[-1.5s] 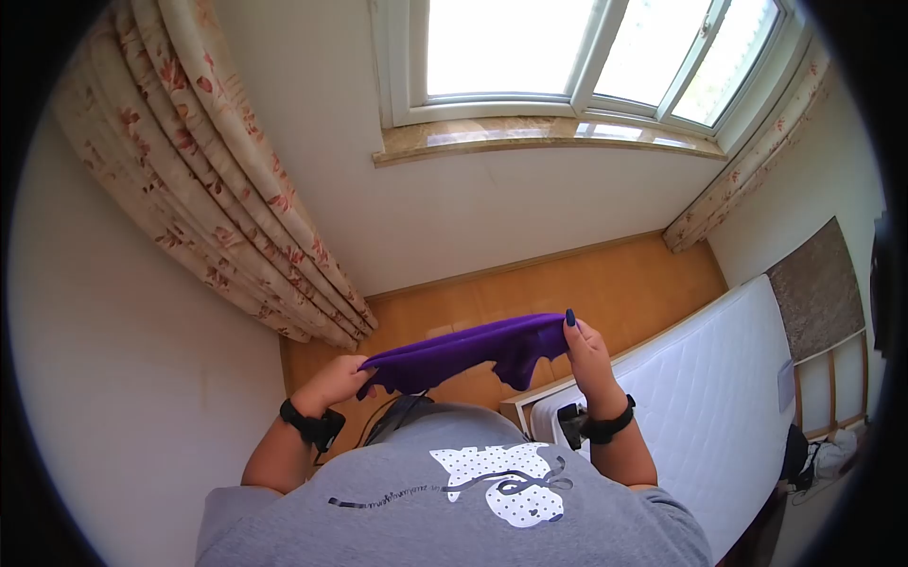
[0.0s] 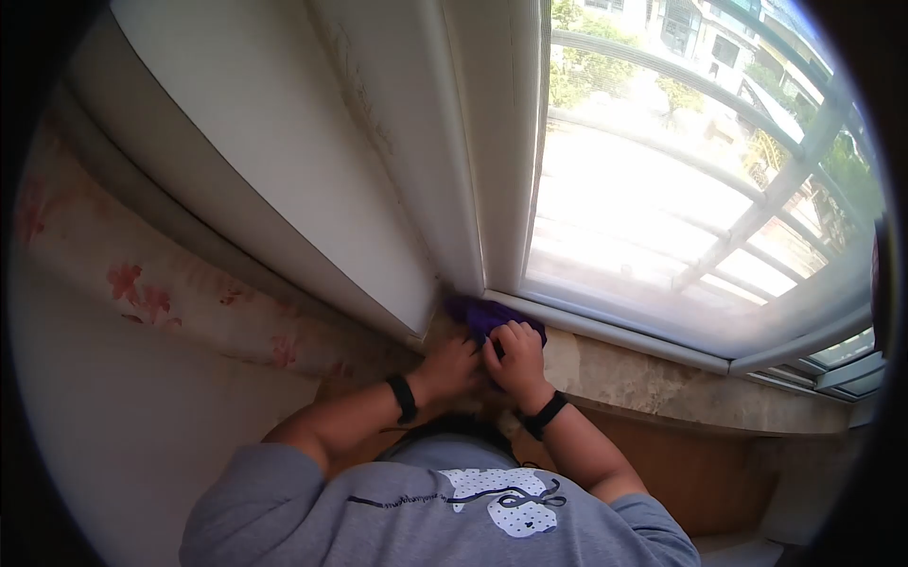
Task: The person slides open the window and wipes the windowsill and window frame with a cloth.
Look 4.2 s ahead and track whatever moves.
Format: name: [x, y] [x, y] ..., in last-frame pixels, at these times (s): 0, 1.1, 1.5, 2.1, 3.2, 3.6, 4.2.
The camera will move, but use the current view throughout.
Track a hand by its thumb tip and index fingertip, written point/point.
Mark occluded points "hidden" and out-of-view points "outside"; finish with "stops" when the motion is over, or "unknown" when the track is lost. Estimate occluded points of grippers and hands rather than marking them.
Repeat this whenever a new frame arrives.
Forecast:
purple cloth: [490, 319] [603, 348] [700, 376] [674, 370] [645, 369] [745, 391] [755, 390]
left hand: [482, 377]/[487, 348] [626, 370]/[607, 391] [723, 395]/[702, 417] [675, 363]/[643, 387] [635, 370]/[617, 398] [733, 398]/[713, 406] [751, 394]/[735, 410]
right hand: [488, 341]/[495, 339] [615, 368]/[618, 368] [708, 394]/[709, 397] [651, 401]/[651, 391] [647, 378]/[632, 392] [757, 401]/[741, 408] [760, 397]/[748, 407]

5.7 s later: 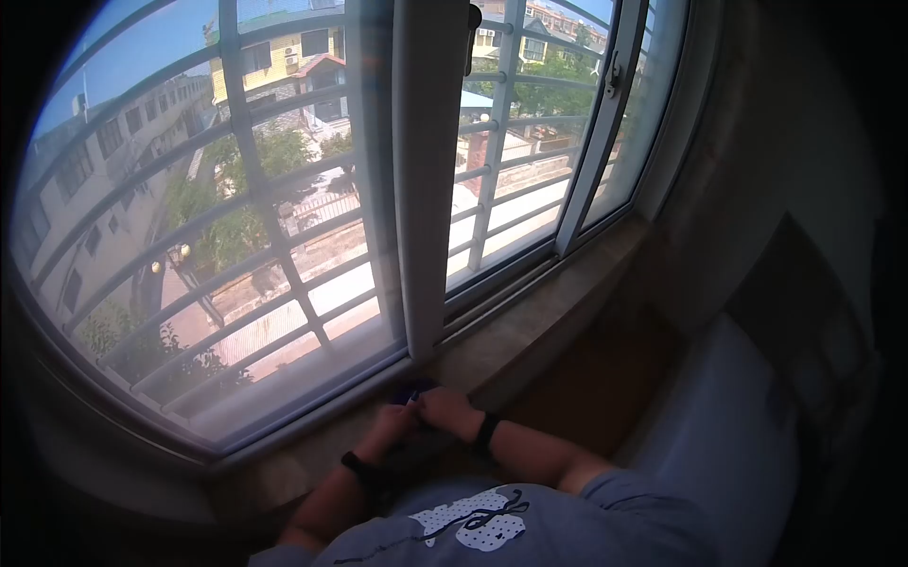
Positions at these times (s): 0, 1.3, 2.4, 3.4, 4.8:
purple cloth: [413, 393] [426, 399] [328, 446] [465, 353] [494, 333]
left hand: [413, 399]/[417, 421] [404, 390]/[413, 420] [301, 431]/[319, 458] [472, 352]/[469, 376] [486, 334]/[493, 354]
right hand: [413, 404]/[422, 408] [420, 395]/[430, 405] [311, 435]/[335, 449] [459, 351]/[468, 367] [489, 344]/[492, 353]

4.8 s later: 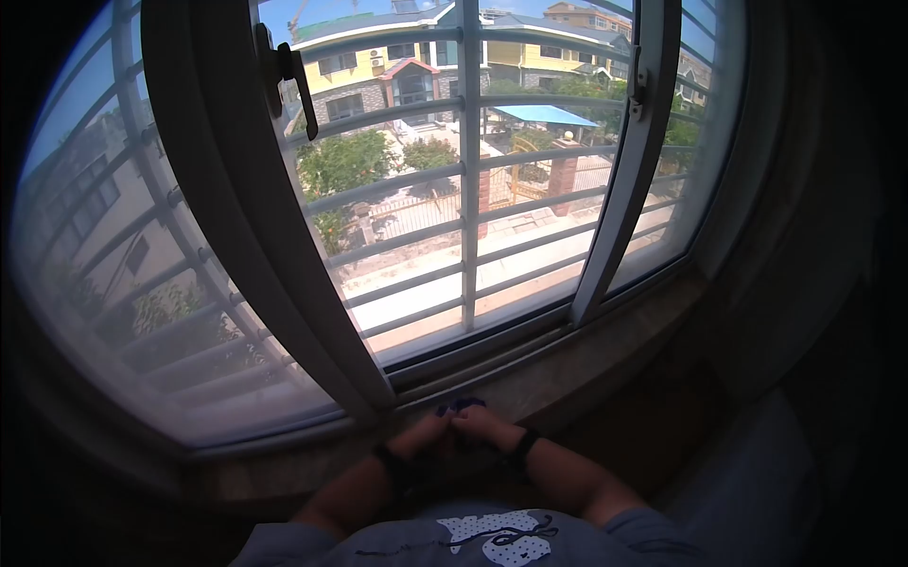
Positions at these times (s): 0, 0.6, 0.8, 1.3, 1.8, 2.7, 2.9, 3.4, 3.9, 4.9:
purple cloth: [461, 408] [402, 443] [396, 444] [470, 415] [502, 408] [499, 408] [503, 406] [566, 355] [595, 349] [513, 385]
left hand: [451, 407]/[458, 428] [384, 441]/[390, 470] [374, 439]/[384, 469] [459, 410]/[463, 441] [489, 396]/[493, 422] [484, 391]/[491, 422] [493, 389]/[498, 419] [571, 348]/[576, 367] [591, 332]/[595, 352] [507, 379]/[514, 402]
right hand: [448, 420]/[452, 429] [384, 443]/[394, 454] [380, 442]/[387, 452] [463, 412]/[471, 429] [496, 398]/[503, 413] [480, 394]/[495, 409] [489, 394]/[498, 410] [560, 359]/[564, 373] [583, 342]/[587, 354] [508, 381]/[516, 386]

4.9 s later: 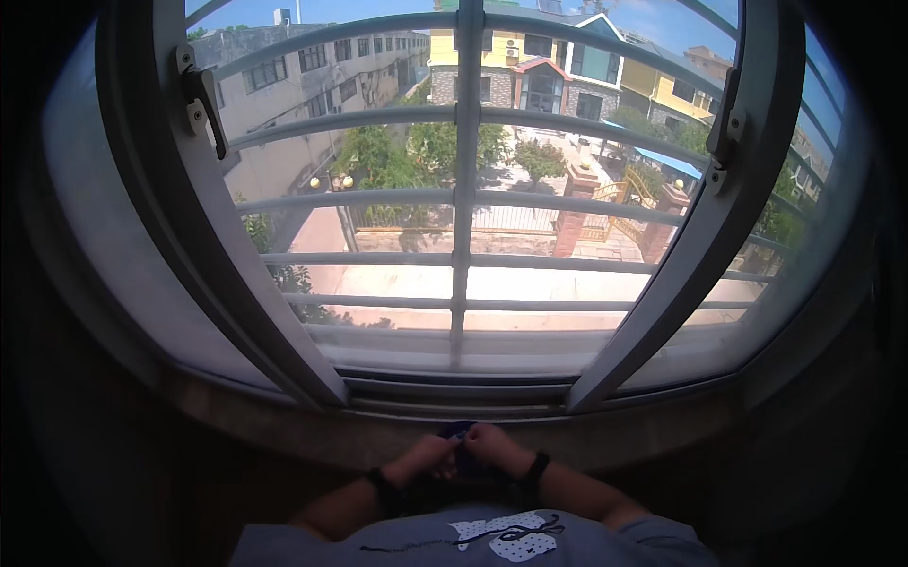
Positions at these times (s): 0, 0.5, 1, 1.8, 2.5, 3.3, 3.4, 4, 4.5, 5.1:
purple cloth: [460, 444] [578, 436] [587, 448] [435, 451] [593, 448] [599, 440] [584, 439] [556, 445] [587, 437] [540, 432]
left hand: [456, 435]/[451, 460] [590, 429]/[578, 452] [581, 423]/[575, 450] [421, 432]/[419, 445] [590, 434]/[580, 441] [591, 442]/[587, 432] [576, 445]/[572, 432] [552, 450]/[555, 421] [589, 445]/[590, 418] [540, 454]/[549, 426]
right hand: [456, 437]/[465, 445] [576, 434]/[574, 432] [581, 431]/[581, 437] [435, 434]/[432, 438] [603, 419]/[590, 425] [602, 436]/[595, 421] [584, 443]/[578, 424] [569, 431]/[559, 416] [608, 431]/[602, 418] [549, 441]/[560, 436]

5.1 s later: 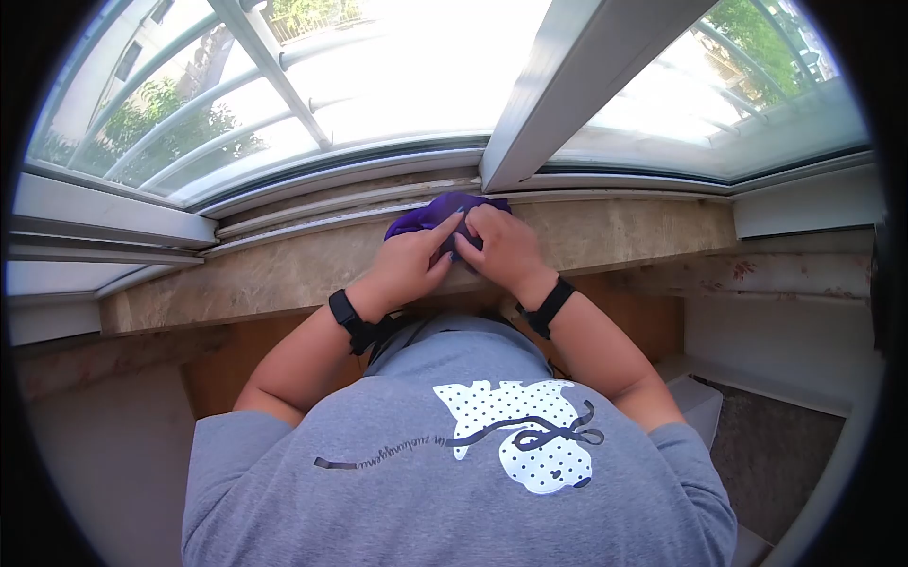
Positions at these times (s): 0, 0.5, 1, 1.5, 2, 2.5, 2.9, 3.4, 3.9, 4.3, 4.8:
purple cloth: [445, 224] [562, 215] [599, 210] [514, 221] [574, 218] [714, 212] [742, 213] [727, 216] [683, 205] [603, 210] [414, 243]
left hand: [449, 258]/[459, 213] [572, 249]/[583, 198] [613, 243]/[616, 200] [499, 262]/[506, 214] [564, 280]/[577, 216] [705, 244]/[714, 208] [732, 241]/[744, 220] [718, 237]/[722, 219] [685, 232]/[688, 206] [615, 241]/[616, 206] [440, 265]/[441, 219]
right hand: [461, 237]/[477, 229] [578, 219]/[595, 217] [608, 217]/[623, 214] [524, 242]/[541, 229] [585, 240]/[600, 236] [713, 219]/[721, 223] [737, 223]/[741, 228] [721, 227]/[727, 228] [685, 217]/[691, 219] [614, 222]/[623, 220] [443, 243]/[458, 234]

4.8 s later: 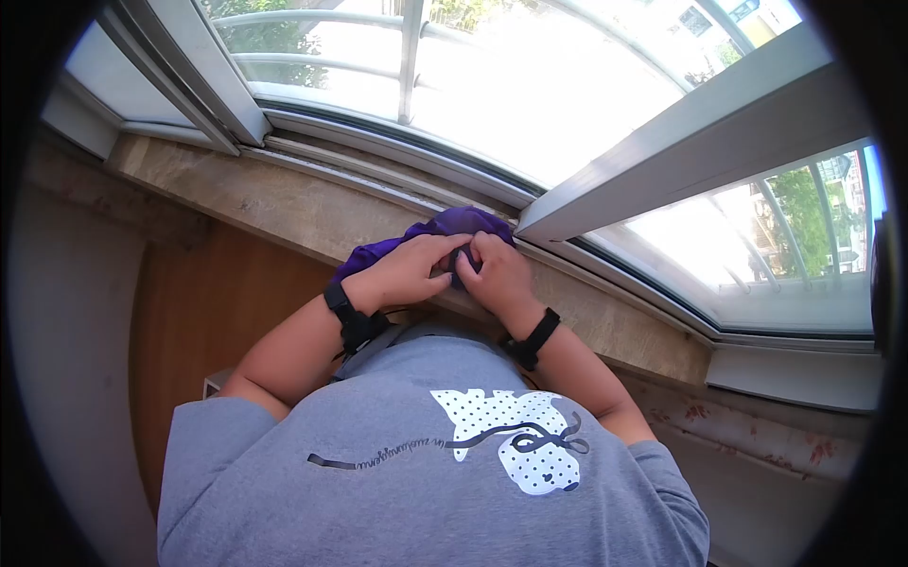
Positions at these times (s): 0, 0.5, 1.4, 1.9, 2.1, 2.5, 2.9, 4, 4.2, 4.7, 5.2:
purple cloth: [437, 244] [413, 233] [382, 220] [275, 167] [261, 159] [268, 170] [398, 229] [228, 194] [187, 190] [193, 190] [385, 236]
left hand: [449, 274]/[471, 236] [426, 284]/[438, 227] [430, 241]/[444, 202] [300, 197]/[310, 157] [281, 194]/[291, 155] [287, 218]/[292, 168] [405, 287]/[425, 229] [253, 219]/[255, 188] [207, 201]/[208, 176] [219, 212]/[212, 173] [408, 273]/[423, 241]
right hand: [461, 257]/[478, 256] [453, 265]/[457, 223] [431, 256]/[441, 200] [288, 207]/[301, 155] [267, 200]/[278, 150] [276, 222]/[280, 171] [404, 288]/[424, 237] [245, 241]/[239, 198] [205, 224]/[197, 187] [209, 239]/[208, 194] [383, 271]/[403, 230]

